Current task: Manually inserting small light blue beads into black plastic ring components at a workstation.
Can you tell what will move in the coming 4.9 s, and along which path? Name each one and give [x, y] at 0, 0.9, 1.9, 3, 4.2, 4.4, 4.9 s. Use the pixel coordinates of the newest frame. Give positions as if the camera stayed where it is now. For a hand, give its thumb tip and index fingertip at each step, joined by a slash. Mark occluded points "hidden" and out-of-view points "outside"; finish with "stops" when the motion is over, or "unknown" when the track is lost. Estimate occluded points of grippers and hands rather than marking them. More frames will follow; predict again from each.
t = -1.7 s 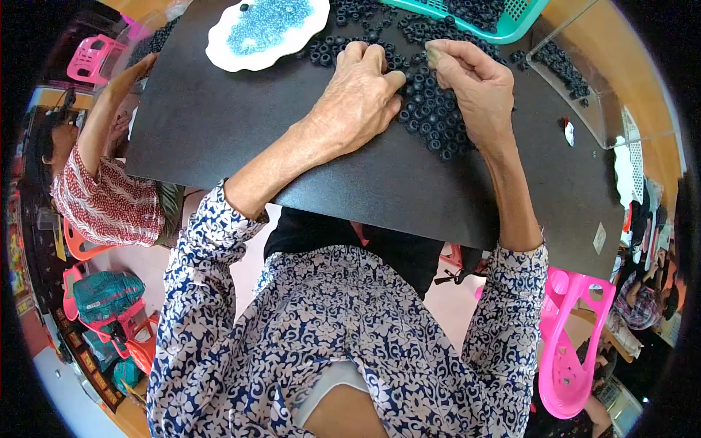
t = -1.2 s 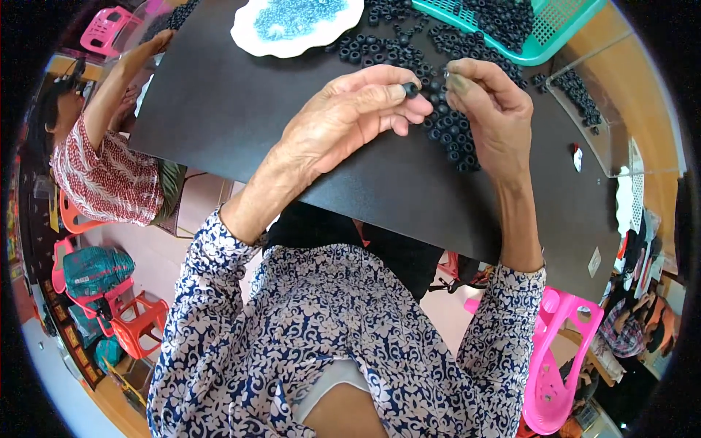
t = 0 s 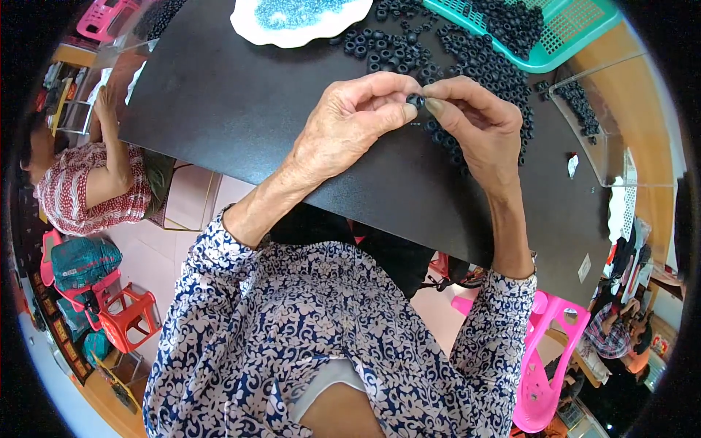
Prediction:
black plastic ring: [415, 102] [420, 110] [400, 141] [390, 125] [398, 125] [398, 127] [400, 135]
small black plastic insert: hidden hidden hidden [427, 93] [410, 132] [411, 133] [412, 142]
left hand: [412, 110]/[419, 97] [408, 104]/[422, 117] [390, 138]/[405, 138] [381, 125]/[397, 129] [390, 135]/[397, 119] [390, 136]/[398, 119] [395, 139]/[403, 131]
right hand: [433, 109]/[428, 92] [422, 123]/[419, 97] [485, 54]/[481, 45] [434, 102]/[433, 86] [410, 143]/[413, 127] [410, 143]/[414, 129] [413, 155]/[414, 138]

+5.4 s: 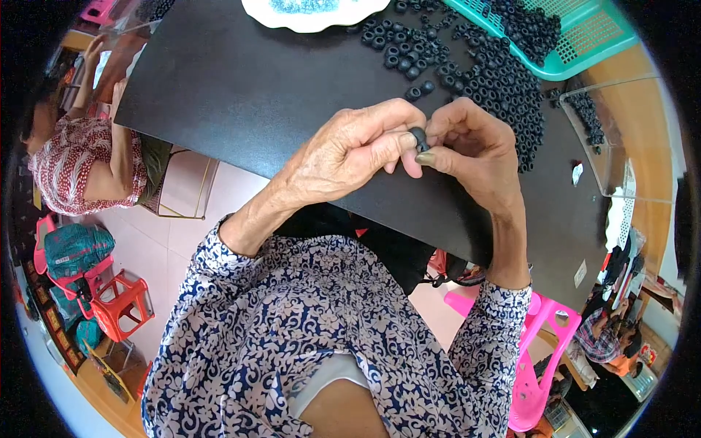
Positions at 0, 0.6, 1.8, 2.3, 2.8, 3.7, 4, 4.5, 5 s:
left hand: [412, 136]/[424, 134] [421, 138]/[431, 139] [390, 121]/[402, 130] [395, 124]/[399, 122] [396, 135]/[404, 129] [394, 98]/[401, 100] [398, 101]/[408, 104] [402, 107]/[410, 109] [384, 101]/[400, 105]
right hand: [421, 161]/[428, 133] [422, 153]/[439, 139] [518, 122]/[523, 110] [537, 77]/[533, 72] [487, 55]/[485, 42] [422, 106]/[416, 68] [422, 115]/[418, 91] [425, 124]/[424, 109] [448, 123]/[450, 112]

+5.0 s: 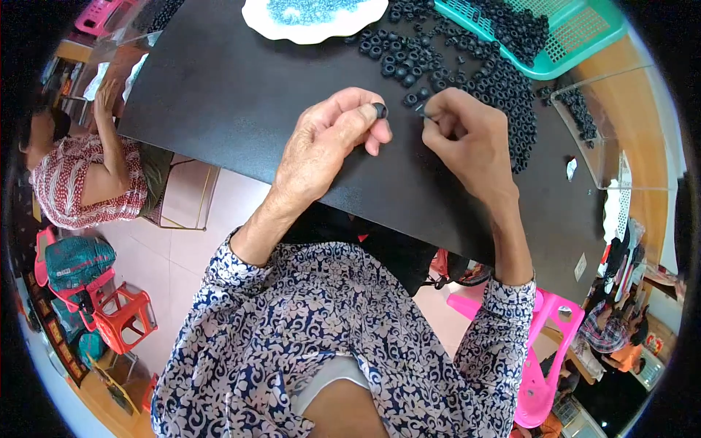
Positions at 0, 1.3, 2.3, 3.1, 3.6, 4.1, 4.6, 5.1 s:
black plastic ring: [379, 111] [348, 134] [355, 137] [299, 146] [294, 166] [305, 162] [348, 200] [361, 182]
left hand: [366, 106]/[383, 110] [343, 142]/[348, 137] [348, 146]/[351, 137] [294, 149]/[317, 140] [289, 162]/[313, 156] [303, 163]/[319, 156] [336, 207]/[353, 187] [352, 193]/[361, 171]
right hand: [432, 124]/[434, 113] outside [320, 19]/[316, 15] [302, 15]/[306, 10] unknown

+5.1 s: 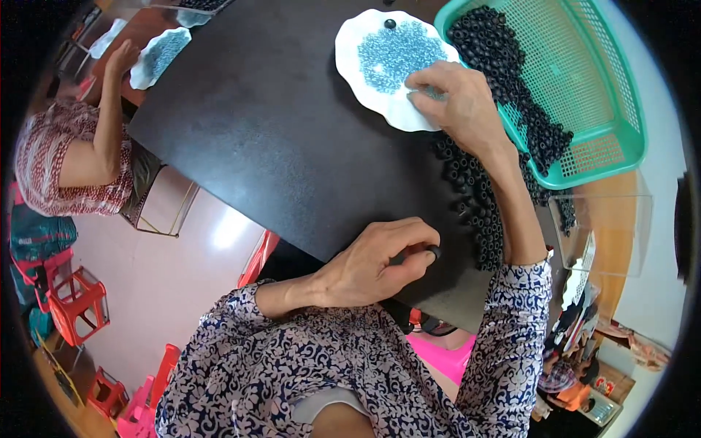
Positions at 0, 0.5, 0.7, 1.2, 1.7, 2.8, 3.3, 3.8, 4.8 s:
black plastic ring: [433, 252] [424, 231] [417, 205] [458, 212] [451, 210] [427, 226] [431, 227] [432, 220] [440, 229]
small black plastic insert: hidden hidden hidden hidden hidden hidden hidden [454, 209] [443, 231]
left hand: [424, 259]/[434, 243] [416, 236]/[423, 230] [412, 205]/[421, 204] [448, 209]/[462, 214] [443, 206]/[455, 208] [422, 224]/[433, 224] [427, 228]/[432, 226] [428, 219]/[434, 219] [441, 237]/[439, 226]
right hand: [421, 90]/[418, 80] [447, 106]/[436, 92] [462, 167]/[455, 154] [471, 216]/[478, 210] [460, 212]/[466, 211] [518, 175]/[517, 164] [498, 167]/[499, 157] [455, 217]/[462, 202] [443, 241]/[447, 229]

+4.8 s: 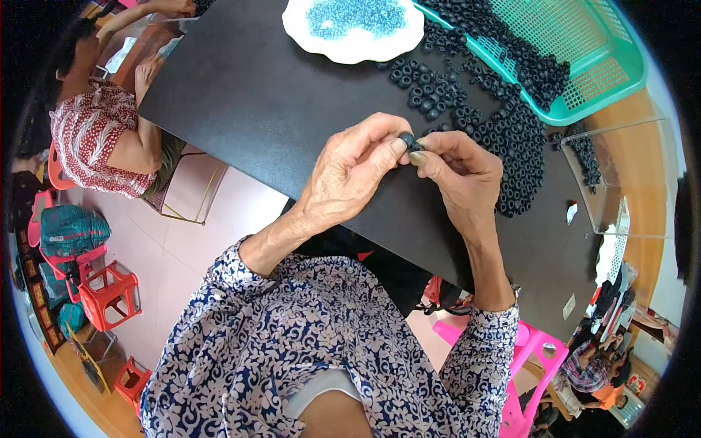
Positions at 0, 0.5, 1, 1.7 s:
black plastic ring: [405, 139] [408, 139] [420, 144] [421, 152]
left hand: [403, 143]/[408, 140] [403, 141]/[408, 138] [417, 145]/[425, 143] [416, 145]/[428, 149]

